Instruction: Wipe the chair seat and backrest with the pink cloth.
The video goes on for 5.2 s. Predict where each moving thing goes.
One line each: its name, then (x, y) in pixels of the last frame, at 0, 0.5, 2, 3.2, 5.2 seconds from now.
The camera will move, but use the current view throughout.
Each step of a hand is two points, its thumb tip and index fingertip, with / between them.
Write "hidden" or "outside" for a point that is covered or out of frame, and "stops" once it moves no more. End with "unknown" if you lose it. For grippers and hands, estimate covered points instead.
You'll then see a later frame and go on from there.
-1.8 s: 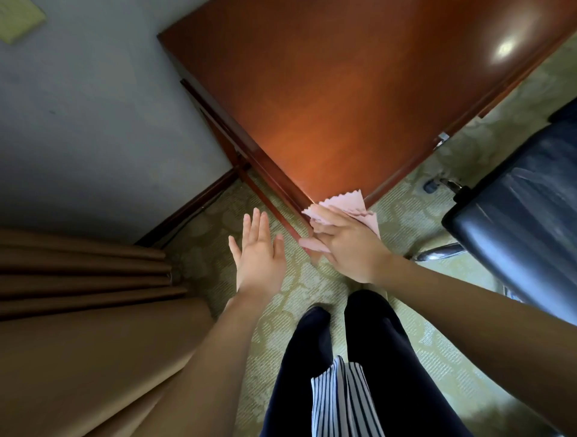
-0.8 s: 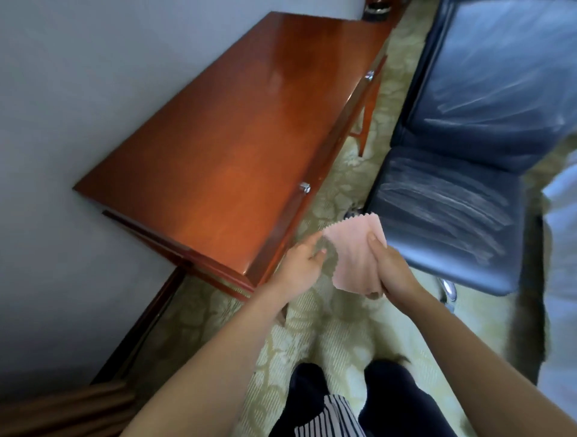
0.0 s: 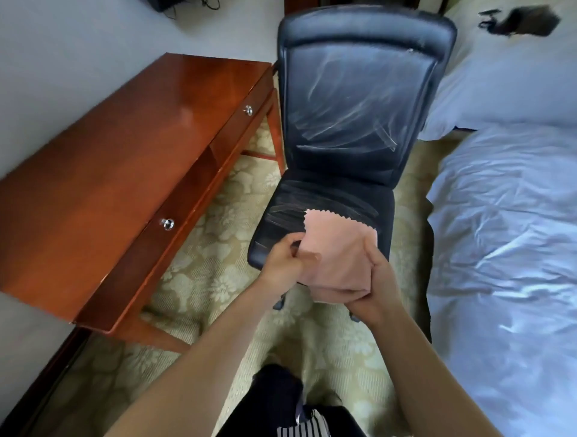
pink cloth: (338, 255) (377, 198) (343, 218) (373, 230) (390, 243)
left hand: (316, 257)/(308, 239) (358, 192)/(354, 181) (325, 207)/(334, 204) (358, 214)/(370, 220) (366, 237)/(366, 239)
right hand: (363, 237)/(335, 239) (394, 184)/(374, 195) (359, 210)/(350, 206) (385, 241)/(388, 241) (391, 218)/(386, 221)

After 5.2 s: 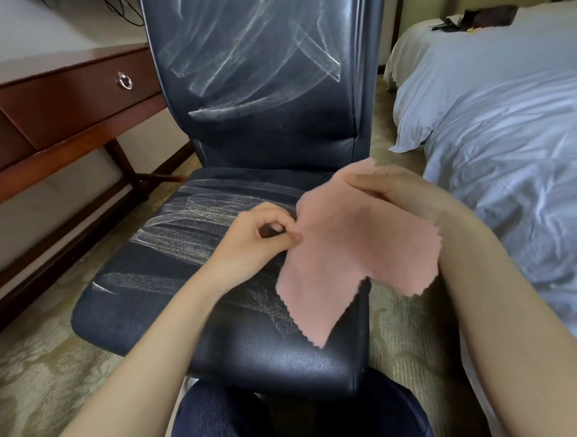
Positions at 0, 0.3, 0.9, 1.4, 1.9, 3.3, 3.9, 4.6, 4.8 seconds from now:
pink cloth: (353, 241) (291, 257) (308, 257) (312, 255) (303, 242) (301, 310) (271, 256) (305, 317) (270, 308)
black leather swivel chair: (257, 189) (257, 189) (257, 189) (257, 189) (257, 189) (269, 212) stops
left hand: (295, 233)/(295, 235) (286, 208)/(287, 211) (299, 197)/(299, 199) (225, 246)/(230, 234) (185, 312)/(130, 318) (210, 325)/(202, 330) stops
right hand: (345, 178)/(338, 191) (334, 213)/(338, 190) (313, 229)/(305, 227) (291, 287)/(298, 282) (287, 250)/(271, 248) (298, 321)/(275, 308) (255, 262)/(244, 256) (301, 330)/(277, 323) (258, 314)/(243, 315)

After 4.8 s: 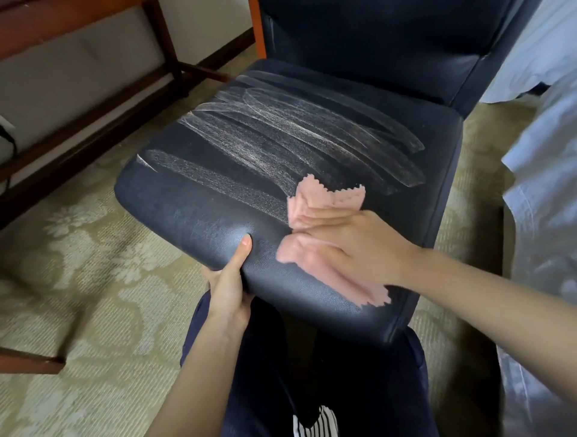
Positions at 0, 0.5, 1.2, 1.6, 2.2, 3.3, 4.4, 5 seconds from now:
pink cloth: (326, 234) (259, 209) (316, 233) (243, 193) (386, 279) (359, 246) (289, 197) (271, 205)
left hand: (254, 238)/(238, 237) (244, 236)/(229, 233) (250, 237)/(239, 235) (246, 239)/(234, 237) (247, 238)/(233, 238) (258, 242)/(247, 244) (260, 242)/(246, 239) (260, 246)/(237, 237)
right hand: (314, 237)/(292, 235) (253, 208)/(249, 202) (300, 229)/(298, 233) (239, 190)/(236, 184) (370, 274)/(377, 252) (348, 261)/(340, 231) (304, 195)/(319, 155) (294, 200)/(268, 170)

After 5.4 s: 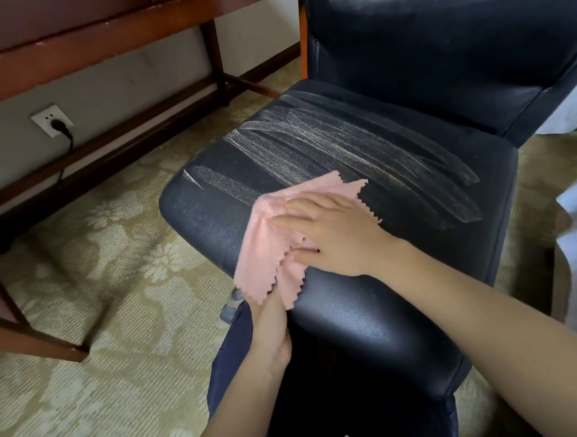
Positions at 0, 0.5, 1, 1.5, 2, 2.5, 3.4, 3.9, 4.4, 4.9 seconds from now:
pink cloth: (298, 230) (328, 244) (360, 255) (263, 214) (251, 215) (280, 240) (258, 241) (398, 223) (361, 217) (401, 261)
black leather swivel chair: (383, 153) (388, 157) (380, 160) (378, 149) (376, 145) (366, 150) (350, 146) (346, 144) (339, 144) (337, 146)
left hand: (298, 271)/(280, 261) (303, 275)/(278, 265) (264, 283)/(213, 262) (207, 227)/(180, 215) (205, 226)/(181, 213) (214, 229)/(185, 220) (214, 274)/(183, 262) (240, 248)/(202, 215) (250, 259)/(221, 238) (279, 268)/(264, 265)
right hand: (285, 250)/(268, 212) (315, 262)/(312, 244) (343, 278)/(335, 254) (251, 237)/(253, 214) (244, 236)/(250, 222) (267, 264)/(270, 235) (265, 256)/(256, 247) (386, 227)/(380, 211) (331, 229)/(339, 236) (406, 284)/(379, 247)

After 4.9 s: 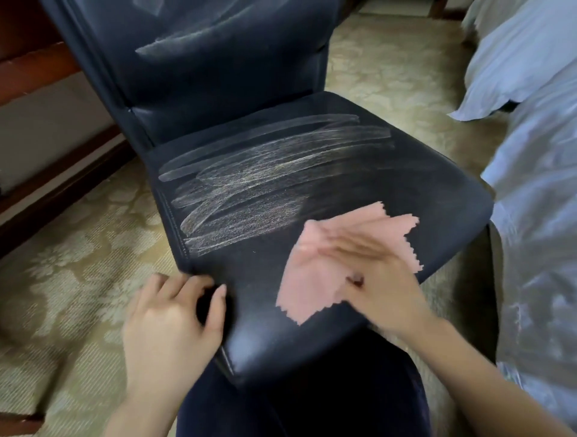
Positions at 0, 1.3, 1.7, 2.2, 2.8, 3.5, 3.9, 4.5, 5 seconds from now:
pink cloth: (341, 256) (417, 241) (391, 170) (326, 242) (342, 176) (356, 238) (325, 172) (308, 260) (248, 212)
black leather swivel chair: (261, 158) (272, 155) (272, 150) (271, 149) (264, 151) (264, 157) (261, 147) (268, 150) (261, 148)
left hand: (220, 285)/(209, 284) (294, 281)/(287, 226) (292, 275)/(280, 220) (267, 259)/(233, 210) (241, 252)/(205, 213) (230, 252)/(204, 214) (223, 253)/(202, 215) (210, 250)/(190, 212) (211, 245)/(174, 207)
right hand: (348, 277)/(321, 246) (400, 238)/(392, 227) (354, 176)/(357, 166) (315, 273)/(291, 261) (315, 187)/(309, 172) (342, 253)/(319, 238) (300, 180)/(289, 175) (304, 297)/(277, 276) (228, 232)/(210, 213)

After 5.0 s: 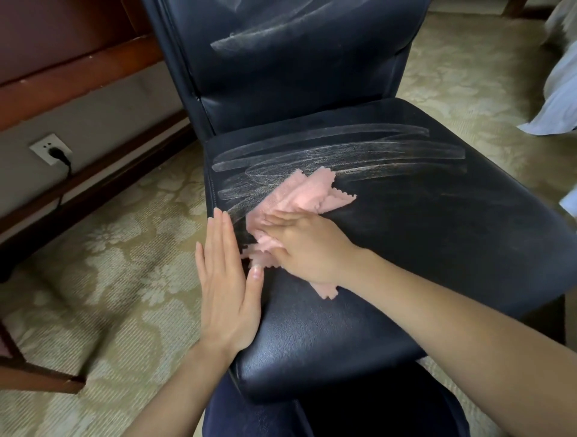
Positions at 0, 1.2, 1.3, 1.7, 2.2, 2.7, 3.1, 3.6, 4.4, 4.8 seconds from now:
pink cloth: (294, 221) (318, 206) (309, 195) (324, 217) (315, 248) (243, 172) (258, 190) (252, 167) (238, 192) (248, 161)
black leather swivel chair: (320, 158) (316, 158) (316, 157) (331, 154) (333, 150) (332, 135) (335, 133) (318, 134) (319, 143) (314, 143)
left hand: (256, 256)/(224, 212) (244, 249)/(217, 208) (242, 245)/(215, 205) (235, 234)/(208, 194) (198, 215)/(165, 191) (188, 198)/(165, 176) (183, 192)/(170, 167) (181, 193)/(173, 169) (179, 196)/(177, 174) (182, 197)/(181, 180)
right hand: (271, 240)/(254, 217) (292, 223)/(277, 206) (282, 208)/(271, 192) (306, 236)/(288, 216) (301, 274)/(278, 252) (221, 188)/(208, 172) (244, 211)/(221, 194) (230, 168)/(219, 148) (213, 187)/(225, 187) (232, 152)/(229, 143)

